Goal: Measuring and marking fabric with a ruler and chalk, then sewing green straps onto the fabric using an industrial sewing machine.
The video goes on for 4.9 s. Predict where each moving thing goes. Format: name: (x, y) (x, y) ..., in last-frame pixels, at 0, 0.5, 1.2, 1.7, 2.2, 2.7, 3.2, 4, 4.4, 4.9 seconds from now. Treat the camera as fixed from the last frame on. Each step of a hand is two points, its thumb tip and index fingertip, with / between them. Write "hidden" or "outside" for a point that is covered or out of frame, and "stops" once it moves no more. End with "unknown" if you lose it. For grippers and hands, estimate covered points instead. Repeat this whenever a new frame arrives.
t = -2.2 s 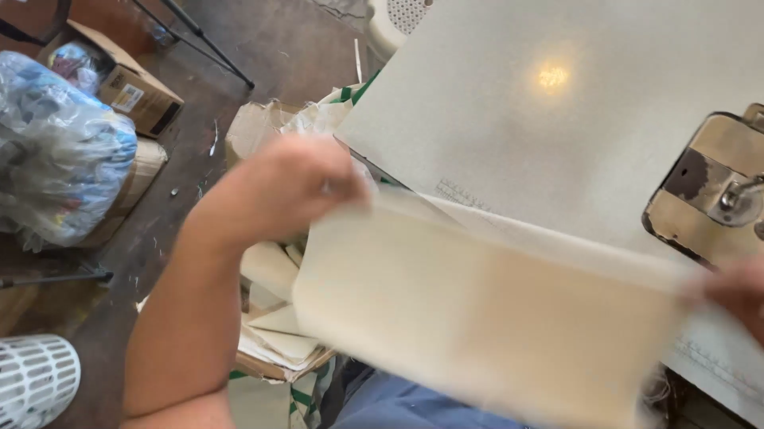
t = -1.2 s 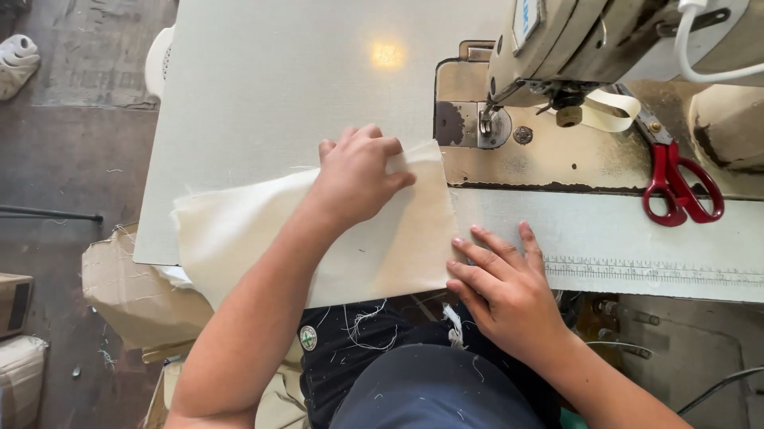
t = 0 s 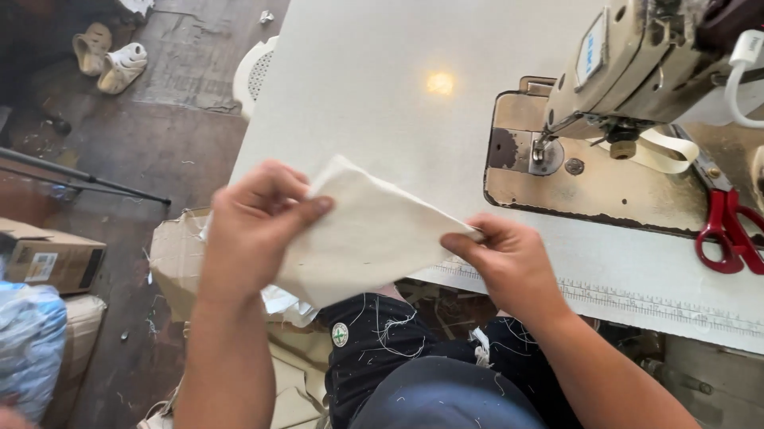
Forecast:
cream fabric panel: (358, 236) (339, 195) (356, 182) (367, 179) (347, 167) stops
metal ruler: hidden hidden hidden outside (718, 301) (466, 264) (451, 262) (449, 279) (449, 279) (543, 305)
orange tailor's chalk: hidden hidden outside outside outside outside outside (562, 236) (557, 242) (668, 409)
left hand: (330, 203)/(309, 204) (431, 128)/(426, 120) (473, 177)/(465, 133) (477, 213)/(471, 157) (443, 188)/(450, 160) (472, 229)/(469, 185) (461, 212)/(463, 176) (449, 216)/(452, 189) (451, 222)/(451, 190) (430, 187)/(436, 166)
right hand: (445, 241)/(444, 244) (455, 227)/(472, 190) (479, 269)/(490, 233) outside outside (593, 323)/(582, 325) outside (560, 240)/(562, 235) (558, 251)/(560, 244) (651, 419)/(653, 417)

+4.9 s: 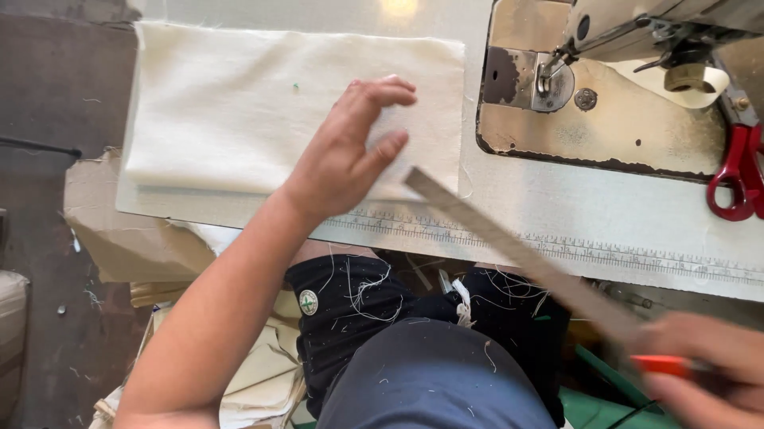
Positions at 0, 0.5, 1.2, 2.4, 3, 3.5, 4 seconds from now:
cream fabric panel: (296, 113) (296, 113) (296, 113) (296, 113) (296, 113) (289, 118) (282, 154)
metal ruler: (531, 262) (454, 245) (434, 243) (434, 240) (435, 241) (433, 248) (433, 254)
orange tailor's chalk: (660, 365) (574, 357) (451, 346) (440, 99) (437, 102) (466, 102) (497, 101)
left hand: (415, 141)/(421, 109) (460, 304)/(460, 305) (443, 190)/(436, 124) (442, 187)/(438, 130) (444, 187)/(438, 130) (439, 180)/(432, 134) (435, 185)/(419, 135)

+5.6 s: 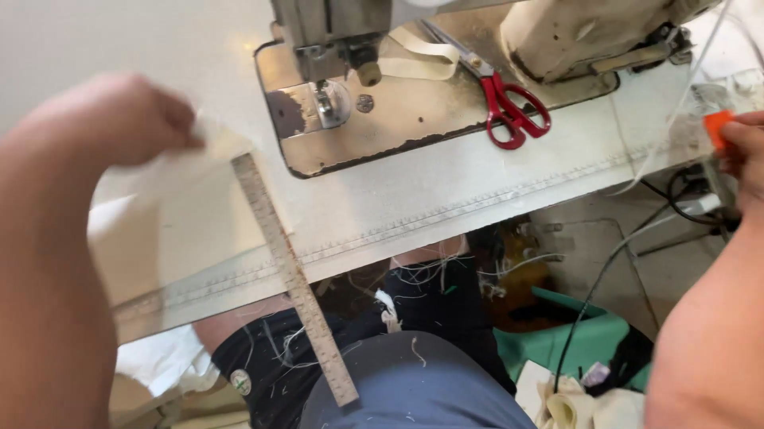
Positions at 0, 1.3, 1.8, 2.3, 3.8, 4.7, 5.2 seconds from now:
cream fabric panel: (173, 226) (158, 347) (242, 281) (240, 247) (274, 211) stops
left hand: (199, 138)/(197, 128) outside (27, 191)/outside (288, 196)/(224, 152) (311, 300)/(311, 275) (244, 312)/(221, 304) outside

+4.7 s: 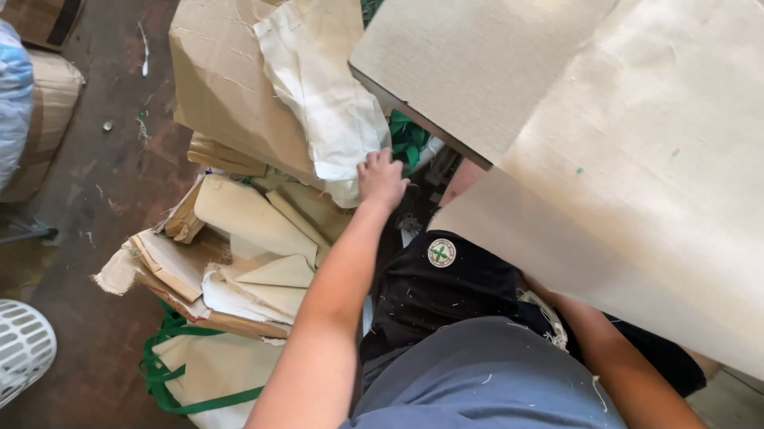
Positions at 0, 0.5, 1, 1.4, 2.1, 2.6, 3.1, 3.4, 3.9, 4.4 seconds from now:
green strap: hidden (412, 309) (509, 345) (572, 322) (623, 284) outside outside outside outside outside
left hand: (411, 185)/(403, 160) outside/(474, 425) (397, 378)/(385, 360) (487, 296)/(460, 283) (625, 233)/(602, 219) outside outside outside outside outside
right hand: (504, 257)/(512, 243) outside/(486, 387) (625, 384)/(625, 363) (654, 376)/(647, 391) (690, 352)/(677, 341) outside outside outside outside outside

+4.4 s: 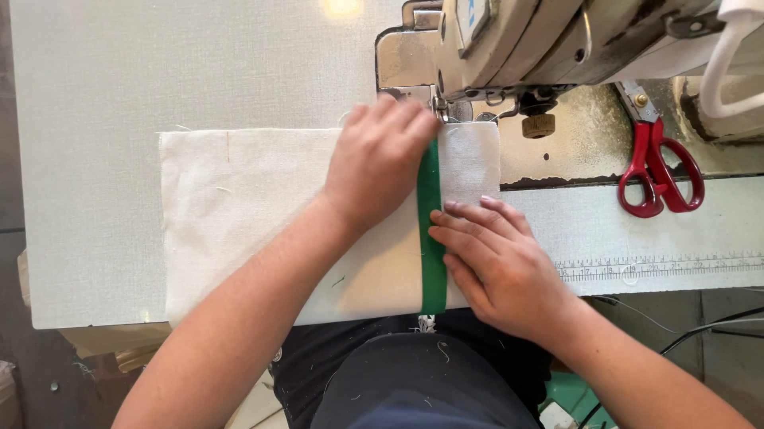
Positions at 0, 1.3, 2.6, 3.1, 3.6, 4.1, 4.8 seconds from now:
cream fabric panel: (331, 223) (343, 225) (340, 210) (338, 214) (335, 215) (334, 186) (331, 179)
green strap: (431, 226) (441, 228) (443, 240) (441, 228) (438, 216) (435, 188) (438, 195)
left hand: (424, 130)/(431, 119) (440, 201)/(438, 136) (442, 240)/(434, 171) (447, 238)/(433, 175) (445, 232)/(432, 162) (441, 174)/(429, 104) (444, 257)/(428, 189)
right hand: (444, 254)/(429, 235) (590, 173)/(597, 141) (444, 340)/(431, 335) (474, 314)/(474, 296) (444, 291)/(445, 229) (440, 239)/(438, 172) (444, 299)/(445, 252)

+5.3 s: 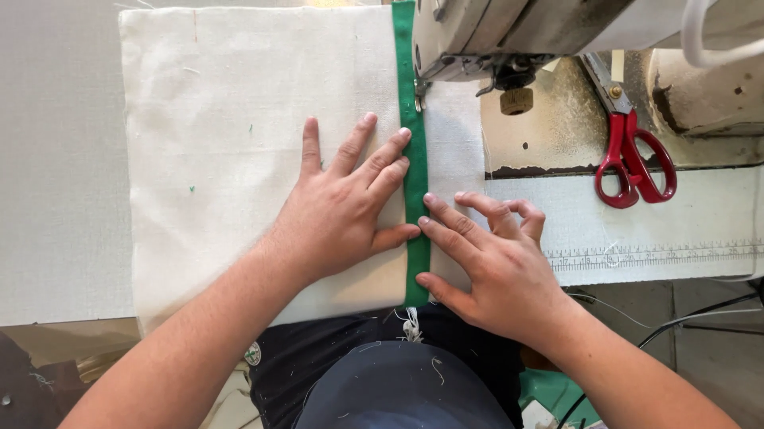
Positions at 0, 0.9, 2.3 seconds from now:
cream fabric panel: (308, 161) (315, 154) (309, 131)
right hand: (418, 274)/(421, 223) (465, 289)/(461, 292) (444, 297)/(431, 263)

